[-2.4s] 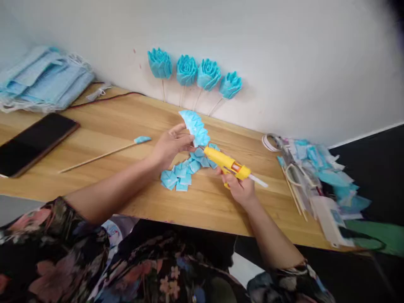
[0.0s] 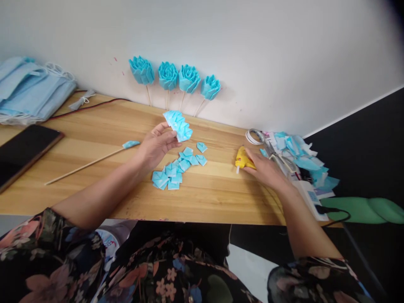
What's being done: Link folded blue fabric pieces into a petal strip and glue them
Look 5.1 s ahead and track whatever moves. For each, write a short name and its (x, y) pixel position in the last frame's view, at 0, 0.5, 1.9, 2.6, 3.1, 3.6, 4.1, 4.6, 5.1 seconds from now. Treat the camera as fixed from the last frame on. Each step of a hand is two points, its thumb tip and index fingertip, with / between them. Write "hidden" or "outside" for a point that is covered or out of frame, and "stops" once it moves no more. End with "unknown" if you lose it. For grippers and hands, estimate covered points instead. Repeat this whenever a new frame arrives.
blue fabric petal strip: (179, 125) (178, 126) (177, 127) (182, 133) (184, 133) stops
folded blue fabric piece: (201, 147) (201, 147) (199, 143) (195, 145) (194, 145) (193, 148) hidden hidden hidden
left hand: (179, 132)/(175, 126) (178, 132)/(173, 127) (183, 136)/(178, 133) (186, 140)/(183, 133) (190, 142)/(186, 132) (190, 144)/(184, 132) (193, 147)/(186, 135) stops
right hand: (244, 166)/(244, 148) (211, 144)/(206, 146) (202, 145)/(199, 137) (196, 148)/(195, 139) (195, 147)/(195, 139) (192, 151)/(190, 143) (195, 148)/(192, 145) (193, 150)/(191, 149) (196, 147)/(194, 152)

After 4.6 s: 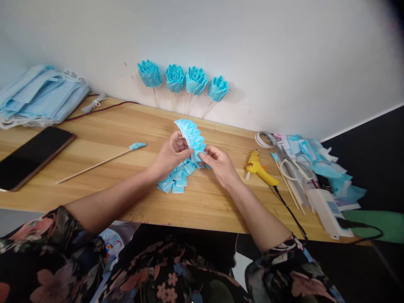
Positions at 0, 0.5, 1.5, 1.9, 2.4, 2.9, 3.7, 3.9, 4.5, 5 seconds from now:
right hand: (198, 153)/(197, 152) (201, 151)/(199, 155) (198, 154)/(198, 153) (199, 153)/(197, 151) (197, 155)/(198, 152) (198, 155)/(201, 156) (198, 154)/(202, 156) (199, 155)/(202, 157) (200, 154)/(204, 158) (199, 154)/(200, 155)

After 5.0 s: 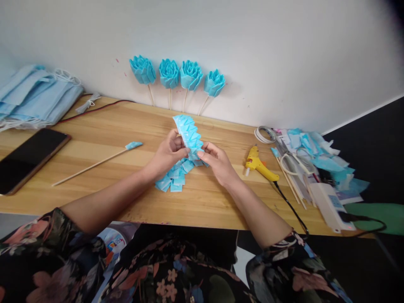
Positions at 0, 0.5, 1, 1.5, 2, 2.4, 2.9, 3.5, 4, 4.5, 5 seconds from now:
blue fabric petal strip: (189, 136) (191, 136) (191, 135) (190, 137) (190, 135) (190, 135) (191, 138) (189, 135) (199, 113) (192, 117) (194, 117)
left hand: (194, 150)/(190, 136) (198, 153)/(193, 138) (196, 152)/(191, 137) (196, 151)/(193, 138) (196, 152)/(192, 138) (197, 151)/(192, 136) (199, 155)/(196, 138) (196, 152)/(194, 135) (193, 137)/(198, 121) (189, 130)/(190, 113) (194, 132)/(194, 115)
right hand: (196, 152)/(197, 152) (195, 153)/(197, 154) (198, 150)/(202, 153) (198, 151)/(202, 155) (197, 151)/(202, 155) (199, 149)/(200, 155) (195, 154)/(198, 156) (198, 151)/(203, 157) (216, 112)/(202, 122) (206, 121)/(196, 128) (192, 131)/(194, 121)

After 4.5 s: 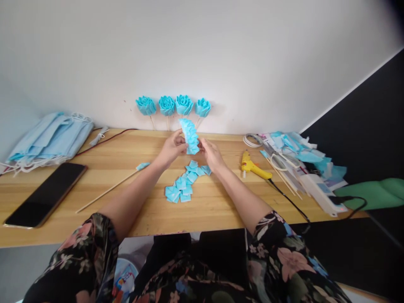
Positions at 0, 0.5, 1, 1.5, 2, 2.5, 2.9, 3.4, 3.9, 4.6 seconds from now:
blue fabric petal strip: (190, 136) (192, 135) (189, 135) (189, 136) (200, 144) (198, 146) (198, 150) (197, 154) (199, 155) (200, 160)
left hand: (189, 146)/(188, 132) (194, 147)/(191, 133) (191, 146)/(188, 131) (192, 146)/(189, 132) (200, 156)/(201, 144) (193, 141)/(192, 149) (198, 145)/(192, 152) (198, 143)/(192, 151) (199, 145)/(192, 154) (199, 144)/(192, 150)
right hand: (202, 138)/(194, 144) (192, 147)/(192, 139) (196, 143)/(194, 135) (203, 138)/(200, 134) (215, 130)/(203, 136) (202, 137)/(202, 144) (205, 135)/(202, 145) (205, 136)/(202, 147) (207, 134)/(204, 146) (197, 141)/(195, 134)

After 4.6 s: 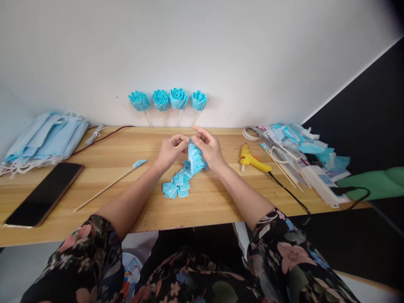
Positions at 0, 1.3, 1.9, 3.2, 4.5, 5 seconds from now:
blue fabric petal strip: (196, 156) (195, 155) (191, 148) (193, 145) (190, 139) (192, 142)
left hand: (194, 139)/(188, 146) (196, 142)/(189, 149) (187, 133)/(184, 144) (192, 139)/(187, 145) (188, 134)/(186, 143) (192, 139)/(186, 145)
right hand: (192, 136)/(191, 128) (194, 134)/(196, 141) (193, 135)/(193, 126) stops

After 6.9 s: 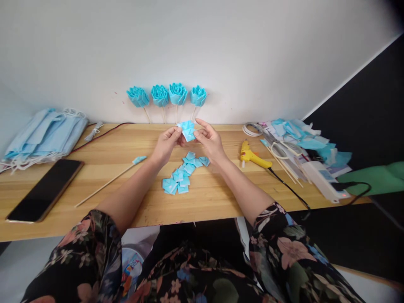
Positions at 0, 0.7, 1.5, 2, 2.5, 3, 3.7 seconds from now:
blue fabric petal strip: (187, 130) (183, 129) (184, 127) (184, 125) (183, 125) (181, 125) (185, 127)
yellow hot glue gun: (252, 156) (252, 156) (249, 156) (253, 158) (246, 143) (216, 144) (215, 146)
right hand: (193, 131)/(194, 119) (206, 121)/(199, 124) (259, 167)/(253, 151) (258, 162)/(259, 150) (232, 153)/(229, 149) (212, 150)/(207, 153) (210, 153)/(208, 157)

